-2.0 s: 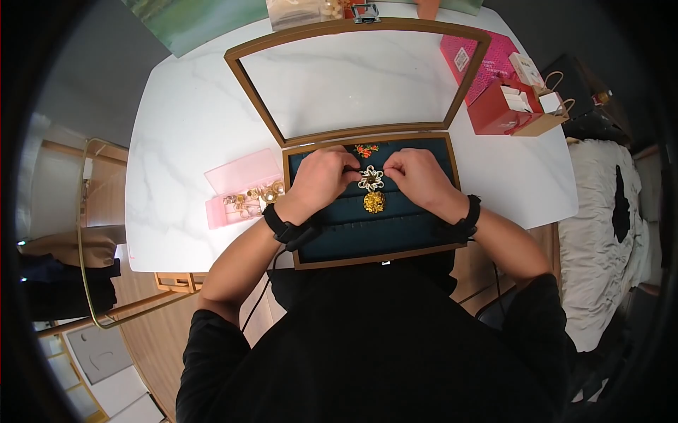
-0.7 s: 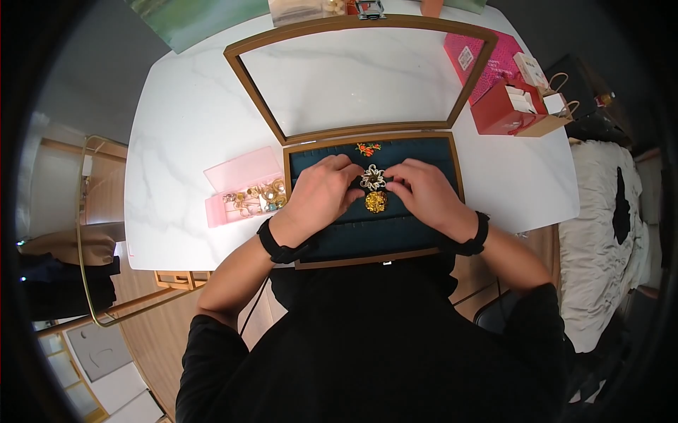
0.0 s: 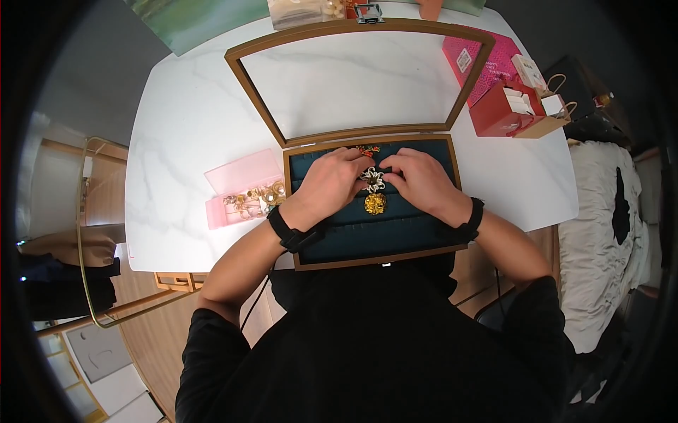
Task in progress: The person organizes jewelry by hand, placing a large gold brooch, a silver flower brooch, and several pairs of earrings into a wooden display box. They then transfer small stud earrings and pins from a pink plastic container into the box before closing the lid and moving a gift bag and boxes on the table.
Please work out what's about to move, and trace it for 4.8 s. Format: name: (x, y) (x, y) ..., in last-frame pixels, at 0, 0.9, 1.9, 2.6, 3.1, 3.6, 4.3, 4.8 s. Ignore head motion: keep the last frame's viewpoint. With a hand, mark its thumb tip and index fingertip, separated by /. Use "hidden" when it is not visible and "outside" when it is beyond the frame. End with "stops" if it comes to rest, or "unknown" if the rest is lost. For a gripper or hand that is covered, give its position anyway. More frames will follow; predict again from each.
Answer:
left hand: (363, 186)/(372, 163) (363, 185)/(368, 167) (363, 185)/(366, 168) (364, 185)/(368, 167) (363, 184)/(363, 170) (358, 186)/(359, 169) (280, 260)/(276, 255) (212, 209)/(212, 202)
right hand: (387, 176)/(384, 166) (382, 169)/(380, 166) (378, 171)/(380, 169) (381, 169)/(380, 164) (379, 167)/(379, 164) (386, 168)/(385, 165) (401, 238)/(403, 232) (376, 243)/(376, 237)

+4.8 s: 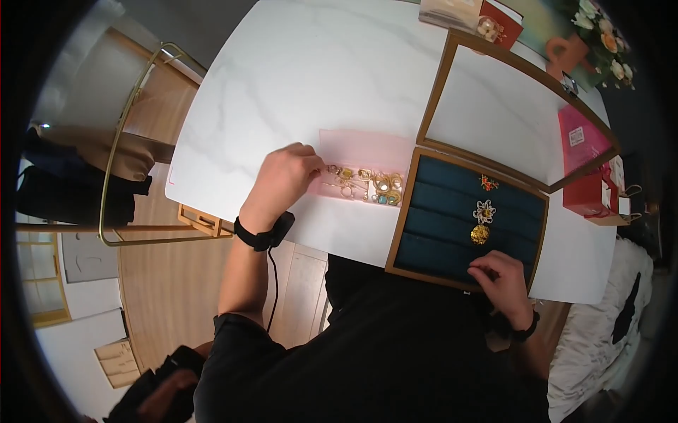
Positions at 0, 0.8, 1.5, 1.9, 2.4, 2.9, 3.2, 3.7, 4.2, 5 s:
gold hoop earring: hidden hidden (387, 211) (457, 259) (467, 239) (464, 238) (475, 240) (476, 245) (489, 246) (486, 253)
left hand: (314, 172)/(318, 165) (373, 182)/(385, 175) (382, 212)/(387, 204) (452, 262)/(457, 253) (456, 244)/(462, 226) (453, 244)/(460, 228) (406, 221)/(406, 212) (362, 175)/(369, 168) (325, 170)/(329, 164) (327, 170)/(332, 164)
right hand: (471, 271)/(474, 266) (475, 270)/(478, 266) (467, 272)/(471, 260) (457, 270)/(459, 263) (470, 249)/(463, 251) (468, 247)/(462, 247) (473, 255)/(473, 254) (472, 260)/(476, 258) (486, 260)/(487, 257) (480, 266)/(488, 265)

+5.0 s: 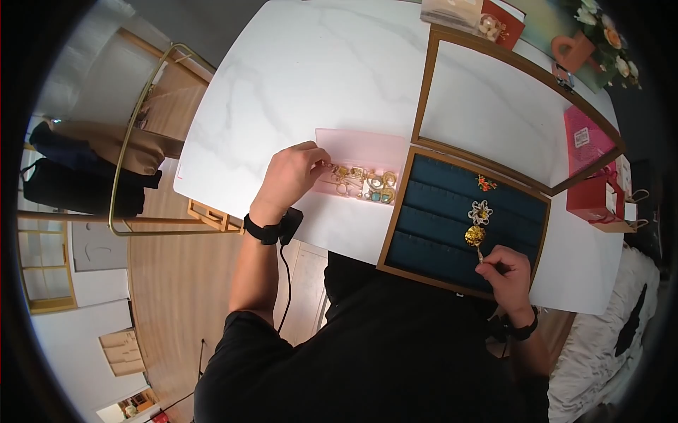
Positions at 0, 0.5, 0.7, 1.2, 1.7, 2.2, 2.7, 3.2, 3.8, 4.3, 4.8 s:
gold hoop earring: (480, 255) (478, 254) (477, 254) (469, 244) (468, 225) (465, 236) (463, 261) (463, 256) hidden hidden hidden
gold hoop earring: hidden hidden hidden hidden (462, 234) (466, 237) (456, 250) (450, 225) (453, 240) (459, 230) (460, 219)
left hand: (322, 168)/(327, 161) (365, 186)/(370, 182) (362, 185)/(370, 180) (385, 191)/(385, 188) (436, 224)/(453, 228) (453, 234)/(468, 225) (455, 243)/(463, 238) (440, 217)/(445, 212) (457, 230)/(460, 227) (450, 238)/(461, 220) (453, 230)/(461, 205)

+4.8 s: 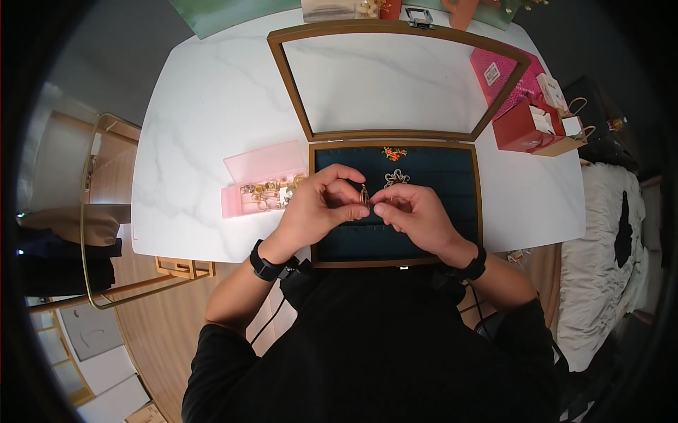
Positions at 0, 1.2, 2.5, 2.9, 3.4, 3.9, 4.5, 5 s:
gold hoop earring: (364, 196) (372, 192) (370, 189) (352, 178) (352, 179) (355, 182) (356, 179) (357, 171)
left hand: (362, 209)/(363, 182) (362, 182)/(360, 180) (326, 175)/(330, 164) (327, 182)/(331, 169) (334, 183)/(342, 166) (340, 188)/(349, 174) (344, 180)/(352, 172) (337, 172)/(344, 163)
right hand: (374, 210)/(370, 209) (381, 192)/(375, 202) (378, 201)/(379, 196) (358, 186)/(365, 186) (370, 184)/(371, 175) (363, 191)/(364, 178) (361, 188)/(367, 182) (362, 181)/(367, 176)

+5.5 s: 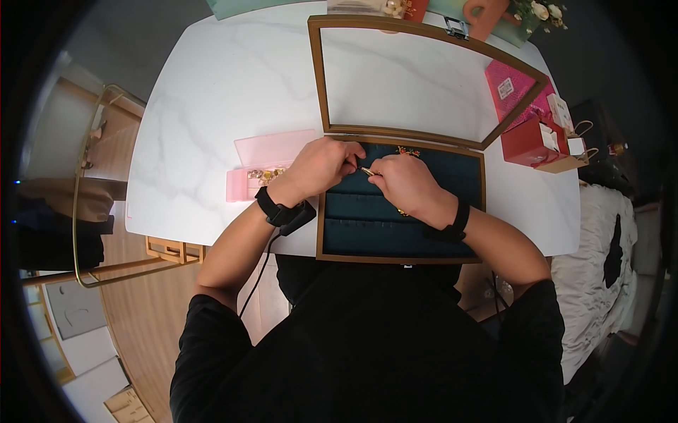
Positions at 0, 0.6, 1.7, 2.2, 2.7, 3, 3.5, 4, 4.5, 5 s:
gold hoop earring: hidden hidden (423, 190) (425, 193) (380, 180) (366, 181) (352, 173) (358, 150) (348, 165) (351, 166)
left hand: (349, 169)/(359, 156) (348, 170)/(356, 158) (365, 189)/(365, 188) (357, 187)/(363, 181) (367, 193)/(374, 175) (356, 182)/(359, 172) (347, 164)/(350, 160) (325, 182)/(320, 180) (328, 206)/(322, 199) (329, 207)/(323, 200)
right hand: (371, 181)/(376, 178) (384, 195)/(381, 188) (427, 192)/(418, 190) (425, 196)/(417, 192) (384, 179)/(387, 177) (370, 180)/(370, 173) (365, 187)/(363, 180) (367, 153)/(367, 153) (355, 162)/(356, 161) (356, 162)/(360, 163)

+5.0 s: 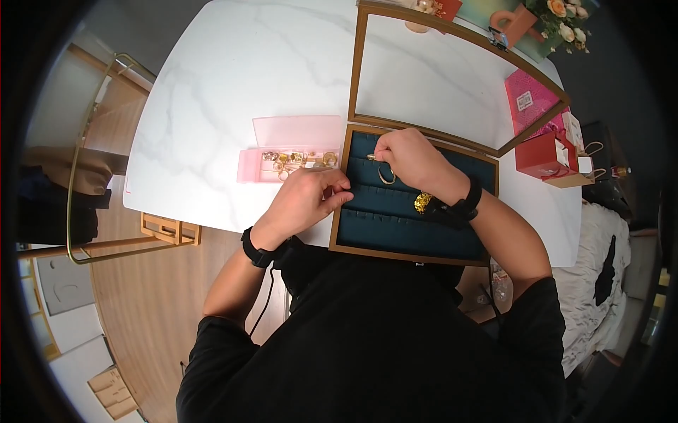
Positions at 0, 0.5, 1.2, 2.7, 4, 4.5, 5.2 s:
gold hoop earring: (373, 158) (373, 156) (368, 166) (365, 168) (365, 171) stops
left hand: (349, 197)/(343, 189) (349, 195)/(343, 187) (349, 195)/(343, 187) (356, 159)/(356, 155) (351, 163)/(354, 154) (362, 175)/(365, 166) (261, 159)/(261, 153)
right hand: (379, 155)/(381, 156) (378, 154)/(383, 157) (374, 169)/(379, 169) (377, 182)/(377, 177) (377, 182)/(375, 180) (409, 180)/(408, 176) (410, 207)/(410, 199)

